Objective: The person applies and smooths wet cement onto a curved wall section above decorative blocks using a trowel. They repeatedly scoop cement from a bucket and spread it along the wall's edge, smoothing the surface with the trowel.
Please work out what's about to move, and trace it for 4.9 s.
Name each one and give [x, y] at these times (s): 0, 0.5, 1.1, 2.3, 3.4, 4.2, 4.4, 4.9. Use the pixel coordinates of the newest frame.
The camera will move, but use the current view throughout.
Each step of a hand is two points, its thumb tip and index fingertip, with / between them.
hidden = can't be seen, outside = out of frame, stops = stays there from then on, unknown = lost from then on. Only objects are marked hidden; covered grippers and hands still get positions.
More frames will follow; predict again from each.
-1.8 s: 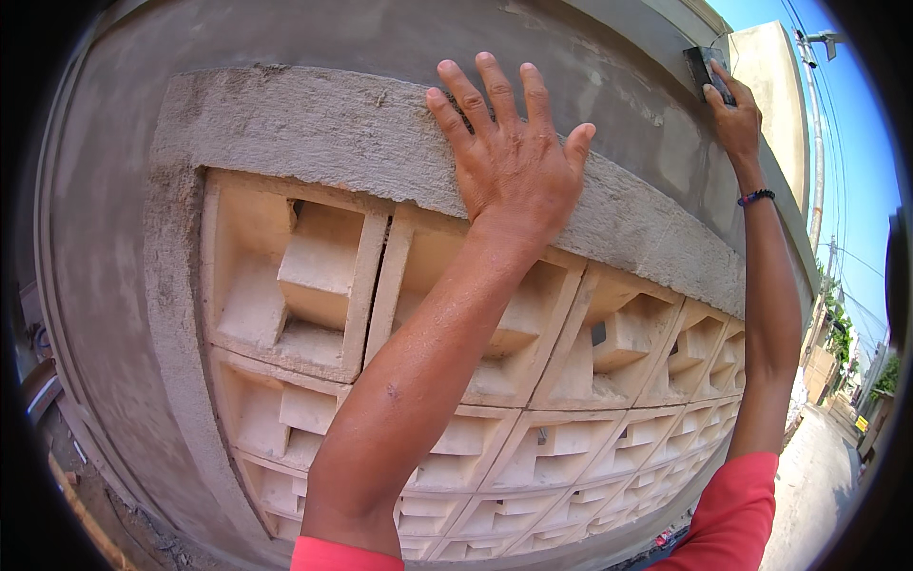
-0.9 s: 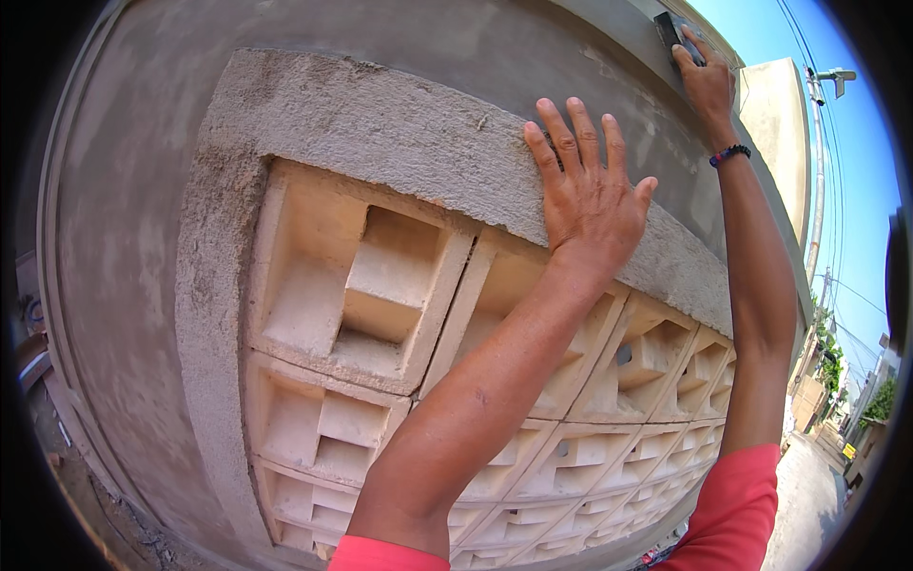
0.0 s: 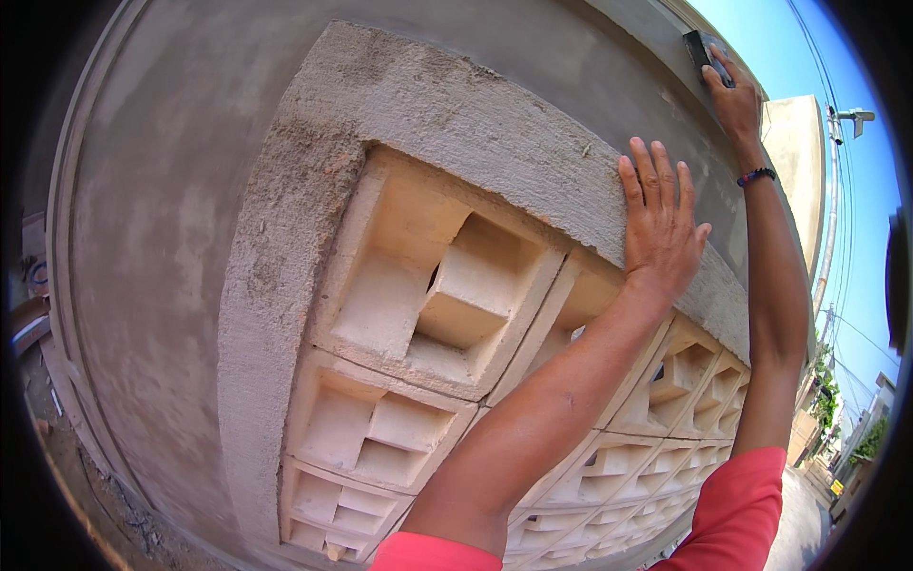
small dark rectangular smoothing block: [706, 59] [687, 35] [652, 12] [742, 108] [771, 170] [795, 260] [776, 220] [781, 230]
left hand: [704, 224]/[681, 162] [700, 220]/[677, 161] [705, 219]/[682, 159] [696, 214]/[672, 154] [672, 209]/[648, 149] [658, 194]/[629, 131] [657, 192]/[626, 130] [653, 186]/[620, 123]
right hand: [699, 60]/[705, 37] [684, 40]/[689, 20] [661, 19]/outside [741, 115]/[750, 99] [766, 180]/[775, 170] [793, 264]/[800, 258] [777, 215]/[784, 203] [785, 230]/[792, 216]

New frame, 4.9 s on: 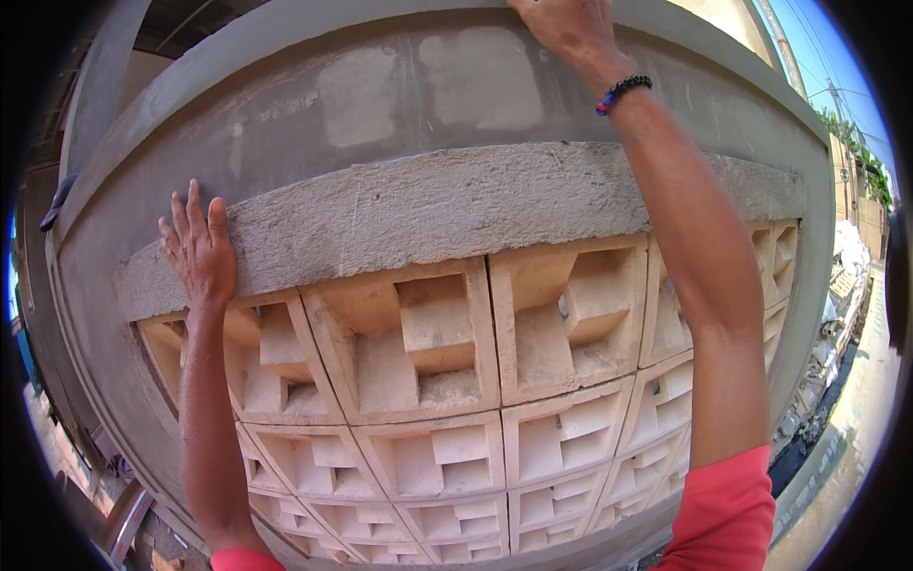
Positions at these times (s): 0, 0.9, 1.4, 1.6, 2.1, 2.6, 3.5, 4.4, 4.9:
right hand: outside [584, 19]/outside [551, 2]/outside [591, 10]/outside [550, 2]/outside outside outside [685, 26]/[688, 15] outside

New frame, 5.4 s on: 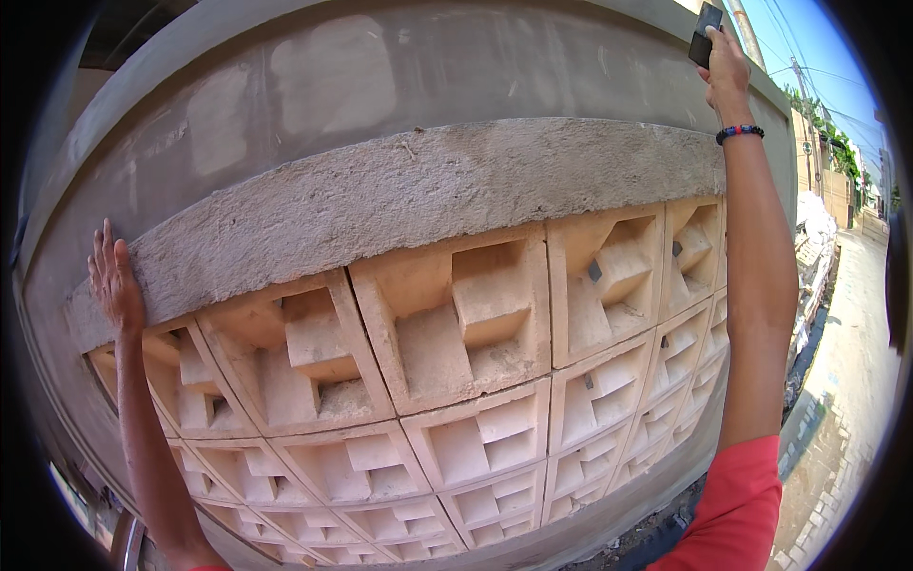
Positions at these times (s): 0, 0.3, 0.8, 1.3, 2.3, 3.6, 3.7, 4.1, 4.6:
small dark rectangular smoothing block: [706, 36] [666, 46] [623, 11] outside outside outside outside outside outside
right hand: [703, 26]/[706, 26] [688, 52]/[675, 49] [645, 1]/[639, 6] outside outside outside [322, 6]/outside outside outside

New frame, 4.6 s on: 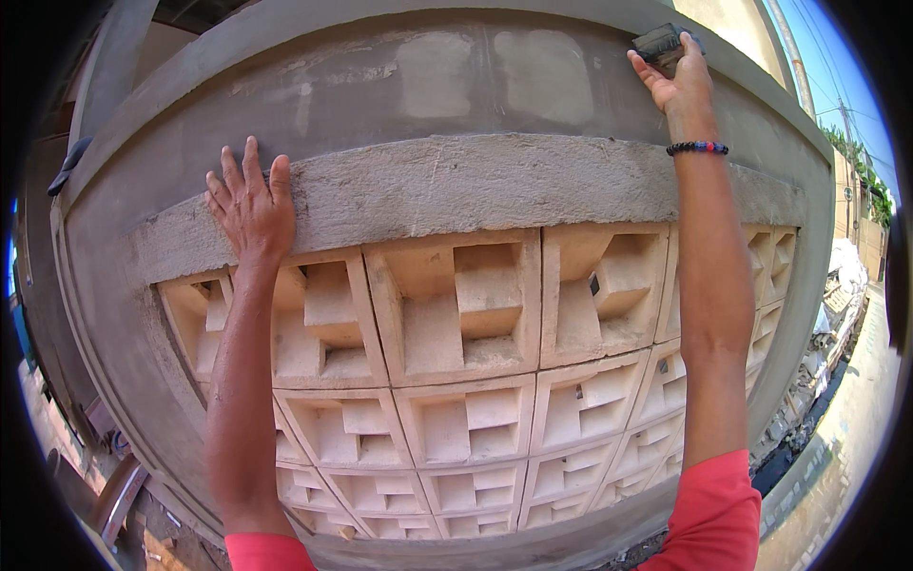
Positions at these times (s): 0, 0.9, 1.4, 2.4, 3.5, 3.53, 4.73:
small dark rectangular smoothing block: [662, 44] [697, 61] [707, 47] [610, 18] outside outside outside
right hand: [679, 35]/[668, 44] [694, 67]/[711, 52] [704, 53]/[710, 36] [614, 15]/outside outside outside [640, 6]/outside

